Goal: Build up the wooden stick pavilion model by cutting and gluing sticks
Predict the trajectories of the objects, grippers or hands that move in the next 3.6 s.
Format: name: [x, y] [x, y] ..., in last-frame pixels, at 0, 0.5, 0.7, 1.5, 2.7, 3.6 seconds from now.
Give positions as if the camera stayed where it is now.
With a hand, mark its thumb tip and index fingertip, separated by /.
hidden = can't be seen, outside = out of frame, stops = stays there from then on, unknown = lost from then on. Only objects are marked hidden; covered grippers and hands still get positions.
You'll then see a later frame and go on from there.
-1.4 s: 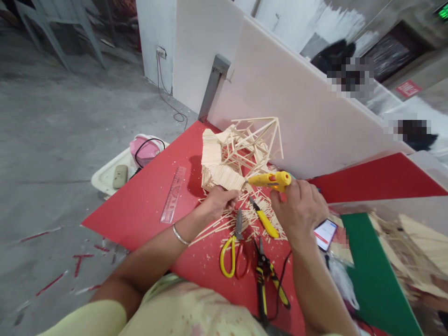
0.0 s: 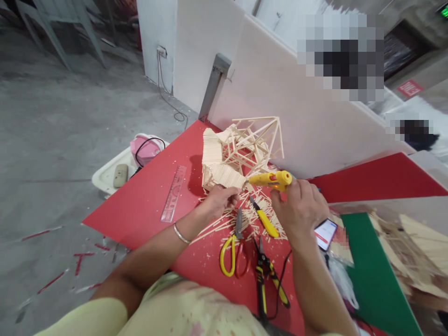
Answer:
yellow hot glue gun: [275, 179] [275, 179] [274, 180] [275, 182] [271, 182] [266, 181]
right hand: [280, 187]/[286, 182] [280, 187]/[287, 181] [278, 187]/[285, 180] [280, 188]/[287, 181] [280, 188]/[281, 176] [276, 186]/[277, 174]

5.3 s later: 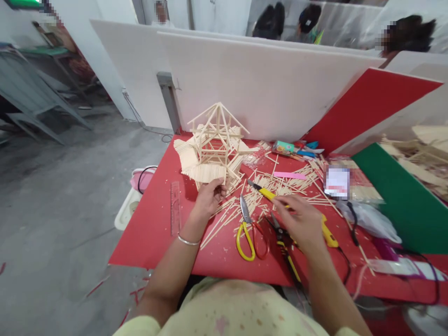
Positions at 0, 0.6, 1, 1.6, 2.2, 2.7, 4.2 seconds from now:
short wooden stick: [282, 203] [225, 177] stops
right hand: [276, 203]/[271, 199] [226, 188]/[225, 176] stops

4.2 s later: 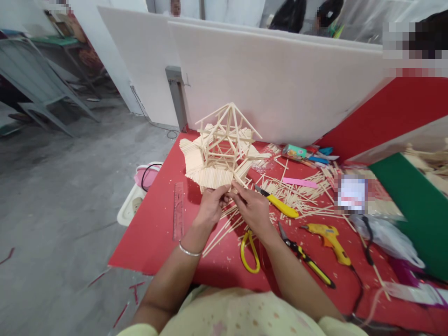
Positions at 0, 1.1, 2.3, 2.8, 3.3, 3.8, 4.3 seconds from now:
left hand: [231, 185]/[229, 189] [232, 186]/[229, 189] [231, 186]/[229, 190] [231, 186]/[229, 189] [232, 187]/[232, 189] [263, 220]/[258, 224] [284, 212]/[274, 216]
right hand: [232, 195]/[231, 181] [233, 195]/[231, 182] [232, 195]/[231, 181] [232, 195]/[231, 181] [244, 207]/[241, 196] [292, 228]/[286, 224] [307, 202]/[302, 203]

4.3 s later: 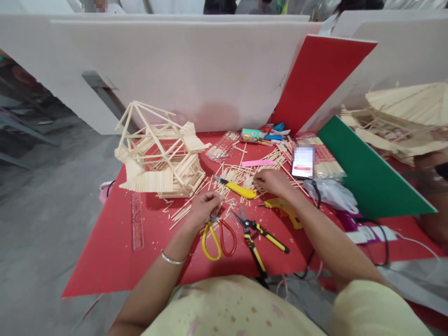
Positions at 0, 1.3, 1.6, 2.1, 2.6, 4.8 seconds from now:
long thin wooden stick: hidden [251, 201] [225, 198] hidden hidden hidden
left hand: [226, 197]/[221, 203] [227, 193]/[226, 190] [224, 211]/[223, 212] [205, 211]/[207, 209] unknown
right hand: [259, 181]/[257, 182] [240, 184]/[237, 182] [225, 195]/[227, 195] [242, 232]/[244, 220] [221, 201]/[221, 198] [200, 202]/[201, 199]

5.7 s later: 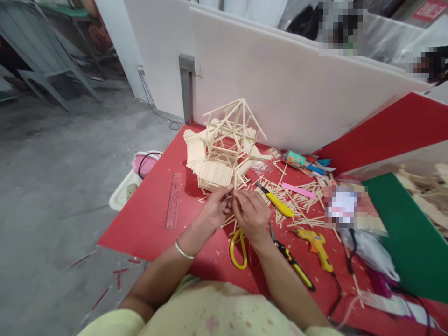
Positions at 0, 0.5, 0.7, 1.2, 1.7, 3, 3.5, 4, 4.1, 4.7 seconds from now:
short wooden stick: [234, 186] [233, 181] [233, 182] [240, 211] [235, 193] [233, 194] [232, 179] stops
left hand: [233, 186]/[231, 192] [233, 181]/[235, 185] [234, 184]/[235, 187] [245, 205]/[243, 207] [236, 194]/[236, 199] [228, 194]/[228, 201] [232, 182]/[235, 188] stops
right hand: [236, 200]/[231, 191] [234, 197]/[229, 189] [234, 199]/[229, 190] [243, 219]/[241, 213] [234, 205]/[230, 205] [235, 198]/[234, 200] [231, 189]/[230, 190] stops

